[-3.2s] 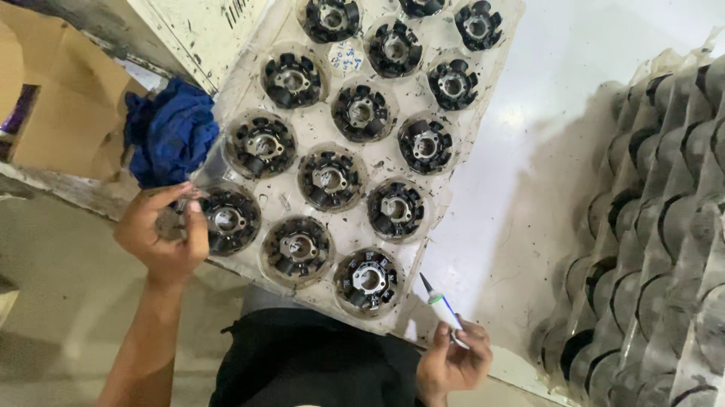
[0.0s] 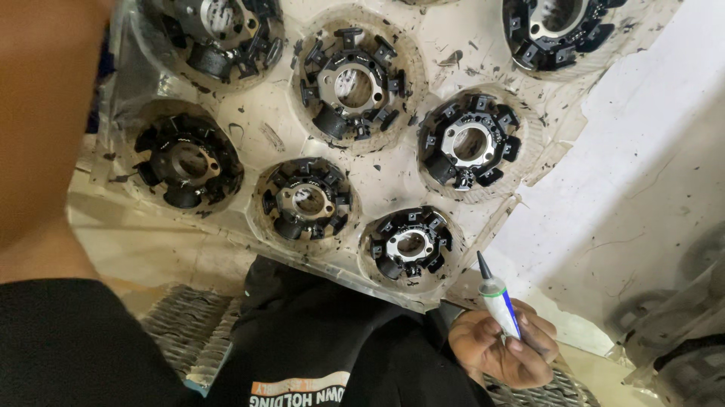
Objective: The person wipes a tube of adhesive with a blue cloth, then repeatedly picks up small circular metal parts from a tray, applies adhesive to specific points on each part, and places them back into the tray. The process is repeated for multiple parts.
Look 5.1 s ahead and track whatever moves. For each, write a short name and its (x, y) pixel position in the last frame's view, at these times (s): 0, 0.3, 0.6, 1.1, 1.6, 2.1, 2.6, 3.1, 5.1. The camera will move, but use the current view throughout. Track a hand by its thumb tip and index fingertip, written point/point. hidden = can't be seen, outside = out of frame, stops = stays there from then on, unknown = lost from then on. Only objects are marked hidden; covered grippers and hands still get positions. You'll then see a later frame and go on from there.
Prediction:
white and blue adhesive tube: (500, 306) (508, 310) (502, 317) (459, 318) (445, 324) (447, 329) (456, 338) (458, 344) (459, 323)
black circular metal stator: hidden (416, 41) (307, 250) (379, 242) (383, 262) (394, 253) (370, 253) (377, 251) hidden
right hand: (501, 320)/(521, 342) (513, 327)/(533, 346) (493, 330)/(532, 349) (449, 315)/(491, 349) (428, 324)/(464, 352) (433, 333)/(464, 360) (443, 346)/(476, 374) (453, 349)/(484, 386) (456, 337)/(482, 355)

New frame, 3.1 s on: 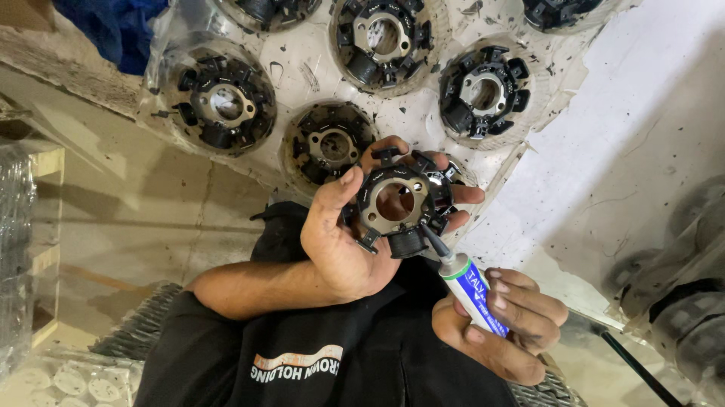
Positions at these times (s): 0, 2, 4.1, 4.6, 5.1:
white and blue adhesive tube: (470, 291) (469, 278) (525, 270) (495, 287) (487, 286)
black circular metal stator: hidden hidden hidden (385, 243) (447, 203)
left hand: (349, 169)/(401, 155) (433, 33)/outside unknown
right hand: (466, 294)/(495, 329) (466, 290)/(490, 308) (526, 288)/(547, 296) (491, 304)/(527, 314) (480, 304)/(511, 321)

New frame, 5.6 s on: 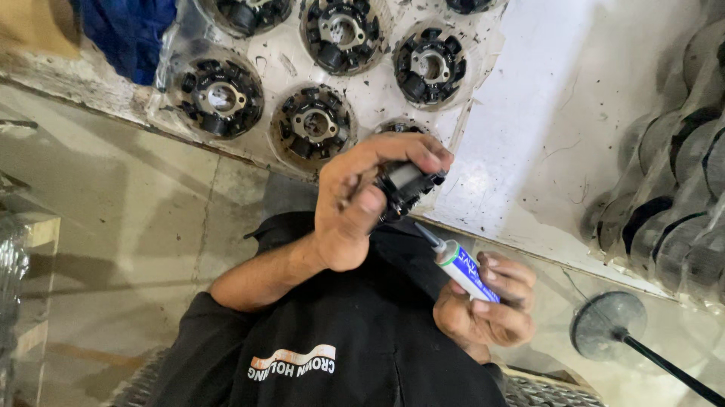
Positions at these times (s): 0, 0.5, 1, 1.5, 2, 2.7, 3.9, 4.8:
white and blue adhesive tube: (463, 269) (453, 269) (457, 270) (461, 271) (480, 265) (460, 262) (491, 192) (537, 223)
black circular metal stator: (406, 187) (397, 206) (397, 197) (405, 188) (402, 184) (399, 184) hidden outside
black circular metal stator: (470, 3) hidden hidden hidden hidden hidden outside (475, 199)
left hand: (367, 188)/(421, 167) (407, 220)/(440, 185) (406, 204)/(441, 180) (392, 190)/(427, 163) (362, 156)/(409, 139) (362, 152)/(407, 140) outside (481, 242)/(477, 144)
right hand: (463, 271)/(489, 301) (447, 270)/(463, 296) (448, 264)/(464, 295) (454, 267)/(468, 298) (479, 263)/(488, 293) (453, 261)/(467, 291) (487, 200)/(502, 218) (536, 238)/(552, 244)

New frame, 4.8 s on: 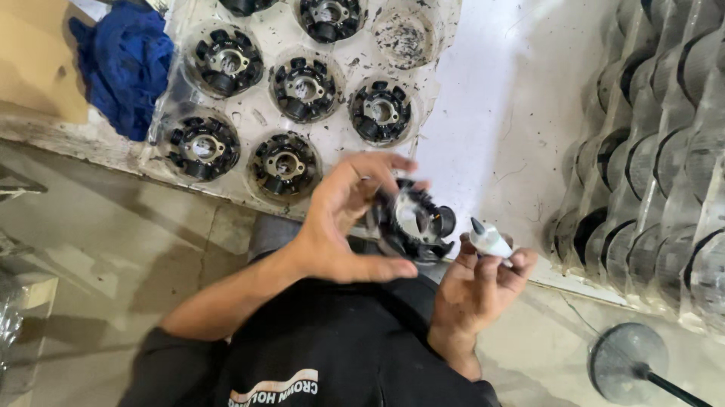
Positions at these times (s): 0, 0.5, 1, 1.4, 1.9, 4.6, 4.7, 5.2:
white and blue adhesive tube: (492, 244) (447, 275) (436, 286) (439, 286) (449, 284) (456, 224) (458, 223) (457, 260)
black circular metal stator: (412, 220) (388, 202) (387, 219) (390, 213) (383, 211) (406, 38) stops
black circular metal stator: hidden hidden hidden hidden hidden hidden (395, 71) (356, 175)
left hand: (412, 255)/(404, 174) (365, 206)/(395, 180) (383, 228)/(405, 205) (383, 214)/(404, 195) (344, 185)/(382, 173) unknown
right hand: (491, 257)/(509, 263) (453, 281)/(472, 301) (435, 285)/(447, 310) (438, 289)/(447, 310) (448, 282)/(461, 311) (456, 233)/(474, 246) (459, 232)/(477, 245) (456, 268)/(483, 284)

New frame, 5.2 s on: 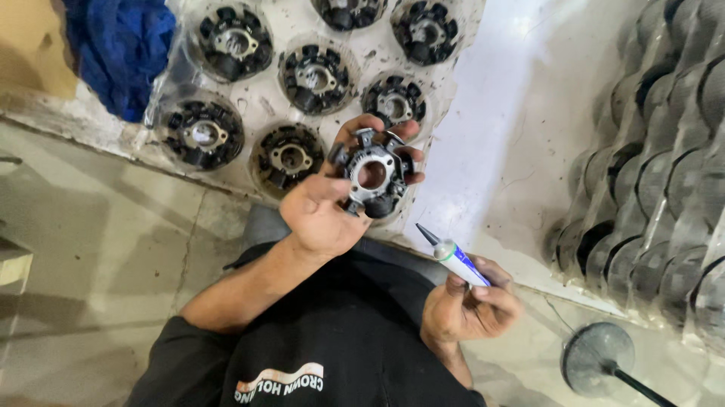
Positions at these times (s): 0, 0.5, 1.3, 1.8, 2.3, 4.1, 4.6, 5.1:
white and blue adhesive tube: (460, 263) (441, 293) (439, 293) (441, 295) (447, 289) (452, 245) (446, 247) (449, 240)
black circular metal stator: (372, 175) (393, 217) (400, 211) (389, 215) (391, 217) hidden outside hidden
left hand: (340, 181)/(379, 134) (384, 238)/(406, 207) (384, 219)/(408, 198) (348, 190)/(387, 180) (347, 188)/(391, 176) unknown
right hand: (458, 272)/(485, 289) (445, 291)/(461, 320) (437, 291)/(449, 318) (436, 293)/(450, 321) (443, 287)/(460, 319) (449, 249)/(462, 268) (442, 252)/(452, 271) (446, 245)/(456, 265)

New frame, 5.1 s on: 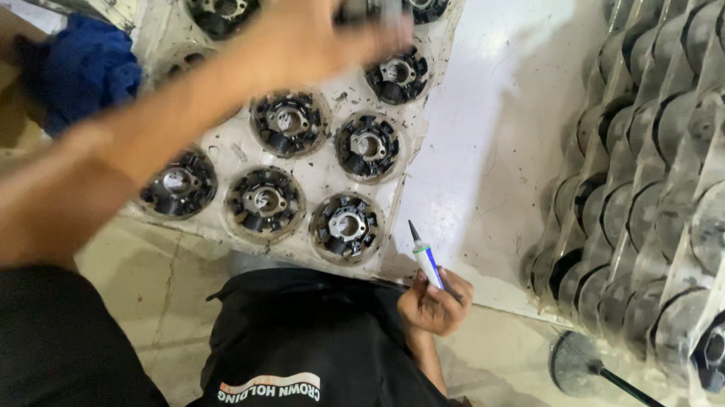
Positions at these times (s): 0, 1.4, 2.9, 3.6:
white and blue adhesive tube: (428, 266) (418, 322) (422, 342) (422, 336)
black circular metal stator: (369, 11) (351, 277) (345, 266) (354, 261)
left hand: (410, 64)/(363, 48) (333, 287)/(370, 253) (306, 242)/(352, 229) (319, 232)/(362, 224)
right hand: (425, 271)/(435, 291) (423, 326)/(441, 350) (416, 337)/(434, 373) (413, 343)/(436, 359)

